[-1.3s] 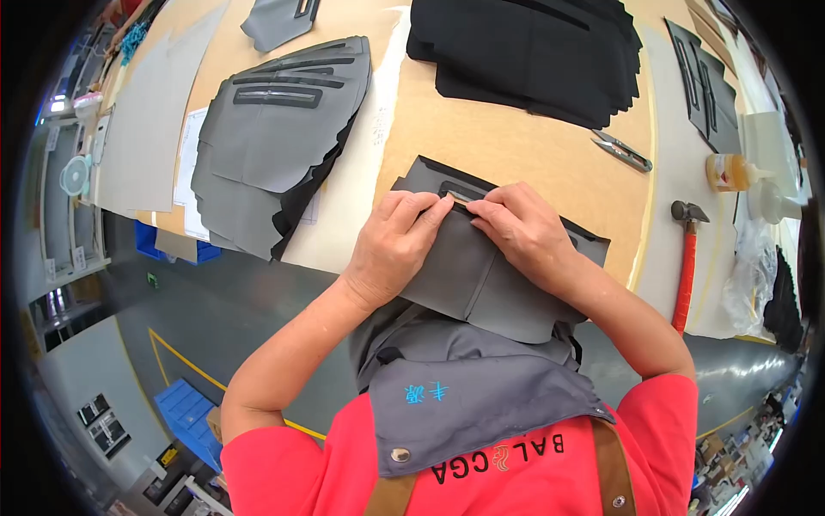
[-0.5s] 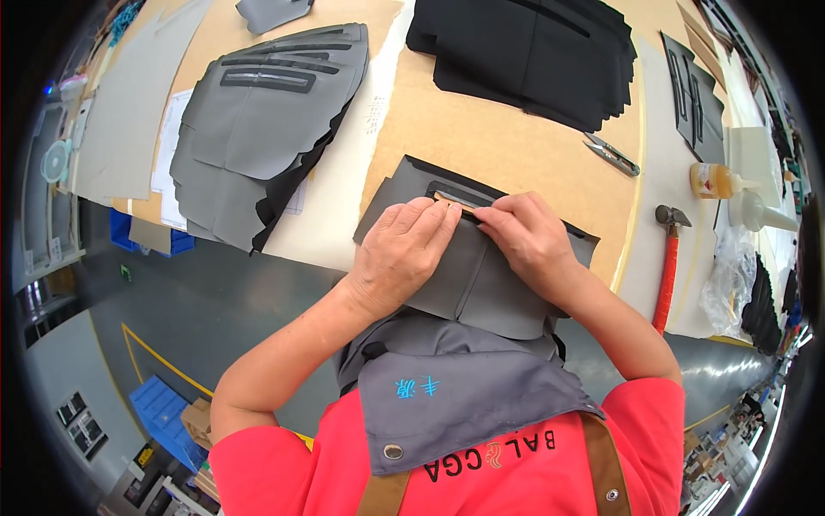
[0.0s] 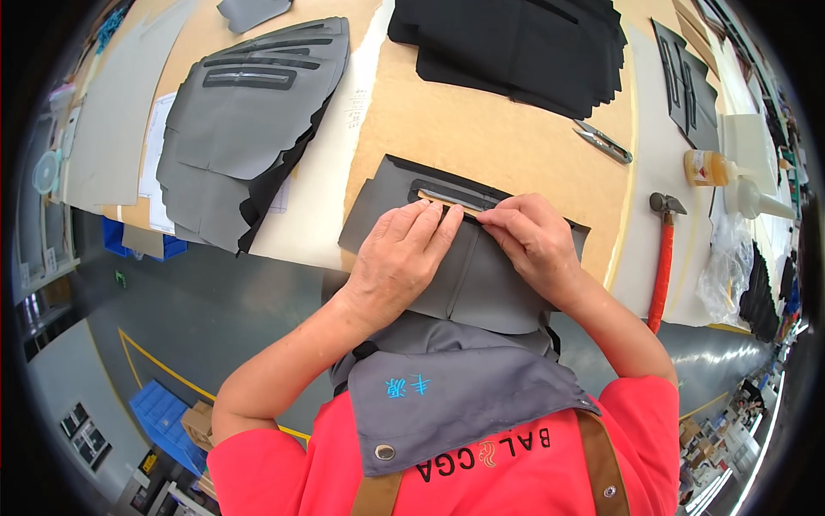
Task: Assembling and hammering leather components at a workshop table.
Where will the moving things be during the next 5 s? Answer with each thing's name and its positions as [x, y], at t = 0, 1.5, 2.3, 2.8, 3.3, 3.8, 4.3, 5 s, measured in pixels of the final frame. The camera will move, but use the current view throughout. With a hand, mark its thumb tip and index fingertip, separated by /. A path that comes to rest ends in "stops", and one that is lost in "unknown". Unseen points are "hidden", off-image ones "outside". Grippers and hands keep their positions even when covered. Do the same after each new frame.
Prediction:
grey and black leather panel with slot: [467, 250] [464, 252] [456, 249] [452, 249] stops
left hand: [428, 243]/[458, 209] [437, 257]/[479, 226] [446, 251]/[477, 215] [456, 259]/[490, 225] [464, 267]/[492, 230] [479, 274]/[509, 238] [480, 281]/[513, 247] [474, 281]/[511, 248]
right hand: [498, 232]/[487, 213] [514, 255]/[498, 227] [508, 242]/[500, 222] [518, 253]/[505, 236] [524, 255]/[516, 245] [533, 257]/[533, 245] [540, 281]/[529, 251] [541, 279]/[530, 253]

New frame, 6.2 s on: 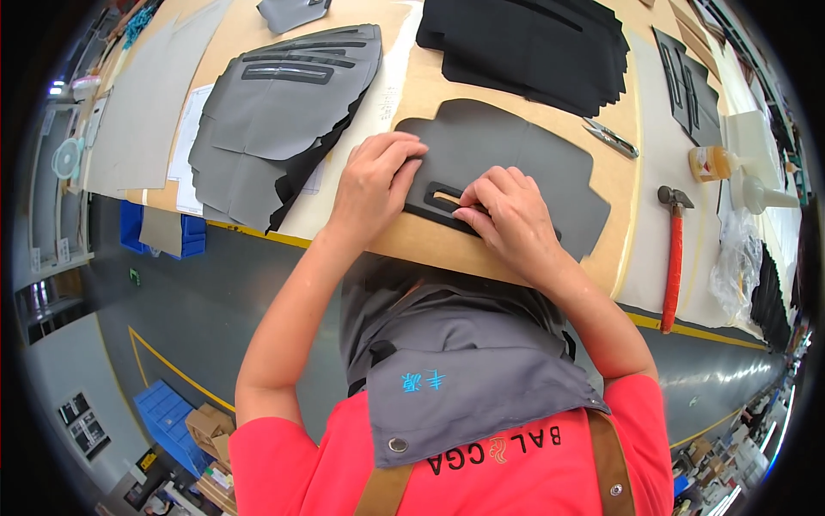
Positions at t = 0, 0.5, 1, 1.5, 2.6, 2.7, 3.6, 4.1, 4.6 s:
left hand: [412, 164]/[417, 149] [418, 194]/[413, 182] [420, 197]/[410, 185] [422, 198]/[409, 188] [406, 207]/[395, 189] [406, 207]/[395, 189] [410, 204]/[398, 190] [405, 214]/[426, 188] [407, 221]/[434, 190]
right hand: [462, 214]/[472, 207] [453, 203]/[462, 198] [449, 204]/[447, 196] [456, 216]/[444, 200] [447, 220]/[440, 203] [446, 220]/[440, 204] [448, 219]/[440, 201] [458, 214]/[445, 197] [472, 215]/[463, 199]

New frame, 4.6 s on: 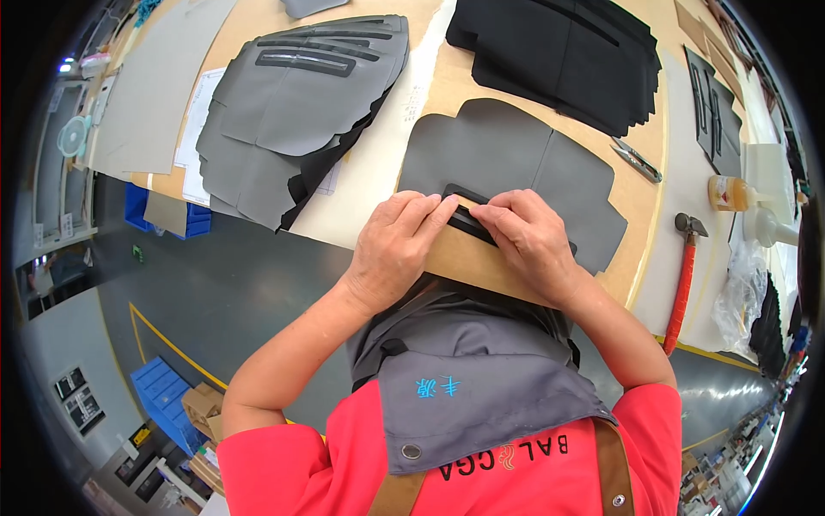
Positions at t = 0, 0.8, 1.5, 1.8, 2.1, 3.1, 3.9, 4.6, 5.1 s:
grey and black leather panel with slot: [514, 181] [506, 179] [501, 175] [498, 173] stops
left hand: [422, 227]/[452, 198] [428, 227]/[456, 201] [434, 228]/[458, 194] [425, 231]/[449, 199] [432, 228]/[459, 197] [435, 240]/[466, 209] [444, 248]/[473, 213] [441, 252]/[480, 222] [440, 254]/[481, 225]
right hand: [489, 226]/[481, 210] [497, 228]/[484, 211] [490, 220]/[490, 209] [482, 220]/[472, 207] [498, 229]/[479, 206] [506, 237]/[486, 216] [518, 239]/[501, 221] [513, 251]/[498, 226] [520, 248]/[506, 224]

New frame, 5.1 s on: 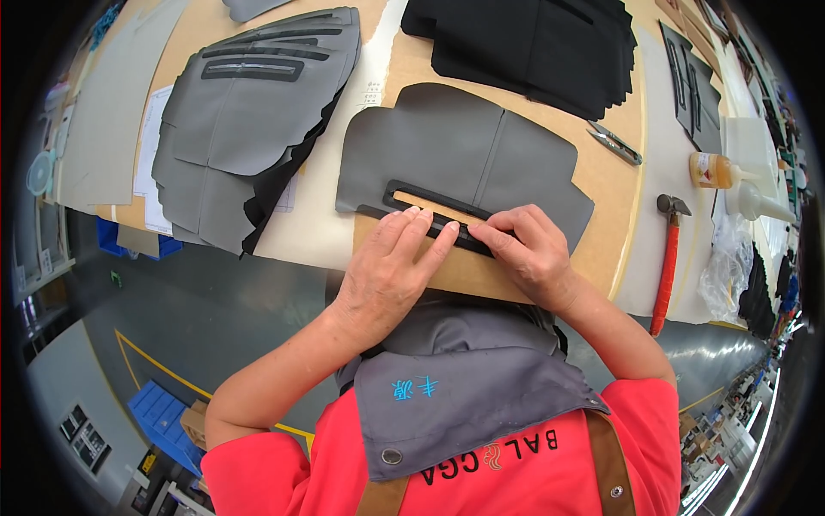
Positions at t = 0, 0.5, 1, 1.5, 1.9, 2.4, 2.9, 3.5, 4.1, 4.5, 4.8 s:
grey and black leather panel with slot: [464, 166] [466, 167] [469, 168] [469, 169] [470, 171] [467, 175] [470, 178] [470, 178] [469, 180] [476, 174] [482, 174]
left hand: [413, 258]/[453, 225] [412, 258]/[458, 225] [414, 259]/[451, 220] [436, 263]/[470, 226] [441, 263]/[477, 229] [457, 273]/[484, 238] [462, 274]/[492, 239] [465, 280]/[499, 246] [467, 282]/[502, 252] [461, 281]/[502, 254] [442, 258]/[458, 232]
right hand: [497, 244]/[480, 222] [491, 244]/[481, 225] [495, 253]/[484, 233] [505, 248]/[496, 229] [510, 250]/[501, 228] [516, 259]/[507, 242] [514, 257]/[514, 248] [522, 259]/[525, 252] [534, 272]/[523, 253] [622, 245]/[636, 227] [654, 260]/[668, 257]

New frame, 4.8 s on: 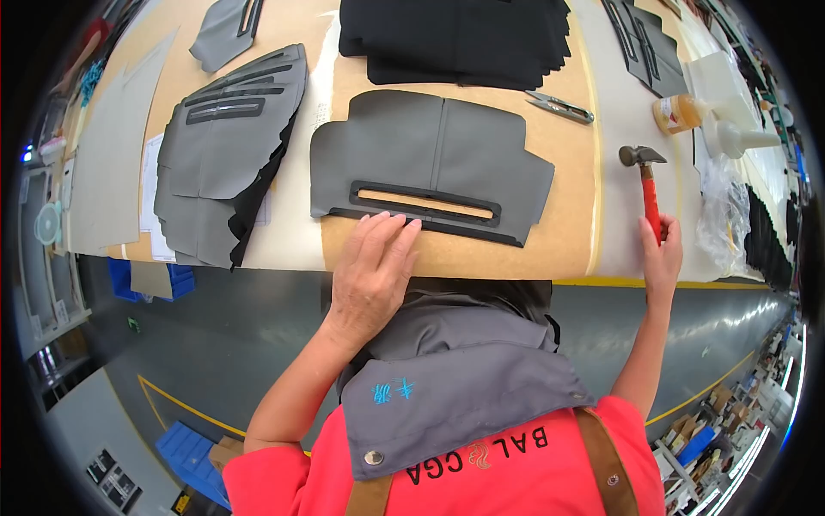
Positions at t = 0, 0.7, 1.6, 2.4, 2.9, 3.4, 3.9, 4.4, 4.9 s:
grey and black leather panel with slot: [432, 165] [439, 164] [445, 164] [452, 162] [455, 162] [465, 83] [455, 35] [453, 35] [452, 29]
red-handled hammer: [651, 206] [516, 203] [526, 227] [579, 232] [637, 199] stops
metal thread snips: [561, 107] [561, 107] [561, 107] [561, 107] [561, 107] [559, 109] [557, 110] [617, 106] [620, 101]
grey and black leather panel with slot: [222, 147] [222, 147] [222, 147] [222, 147] [222, 147] [222, 147] [222, 147] [222, 147] [213, 162]
left hand: [410, 251]/[418, 222] [426, 250]/[427, 221] [423, 249]/[429, 226] [415, 245]/[425, 225] [409, 239]/[410, 201] [340, 80]/[339, 51] [436, 59]/[433, 19] [440, 48]/[440, 17] [262, 149]/[248, 124]
right hand: [641, 221]/[656, 216] [529, 229]/[508, 183] [533, 250]/[507, 213] [586, 255]/[590, 217] [532, 241]/[527, 215] [580, 49]/[570, 40] [563, 117]/[574, 107] [614, 120]/[623, 114] [608, 112]/[612, 92]

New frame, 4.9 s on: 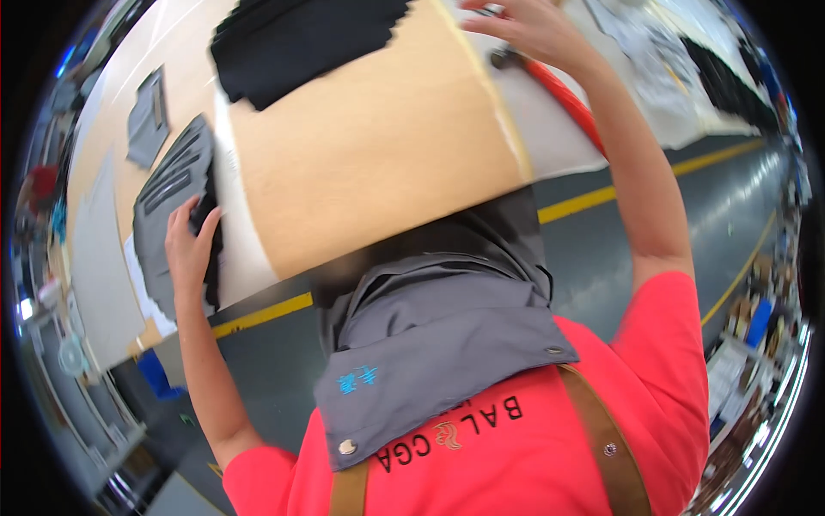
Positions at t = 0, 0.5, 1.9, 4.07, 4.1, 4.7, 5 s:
grey and black leather panel with slot: [171, 235] [170, 224] [319, 195] [318, 186] stops
left hand: [208, 210]/[191, 196] [178, 213]/[178, 209] [414, 205]/[388, 180] [305, 199]/[298, 168] [303, 198]/[295, 167] [292, 189]/[294, 149] [298, 187]/[298, 148]
right hand: [463, 25]/[465, 8] [449, 42]/[454, 22] [418, 107]/[412, 102] [323, 163]/[293, 151] [321, 158]/[293, 146] [342, 147]/[311, 142] [345, 147]/[314, 144]

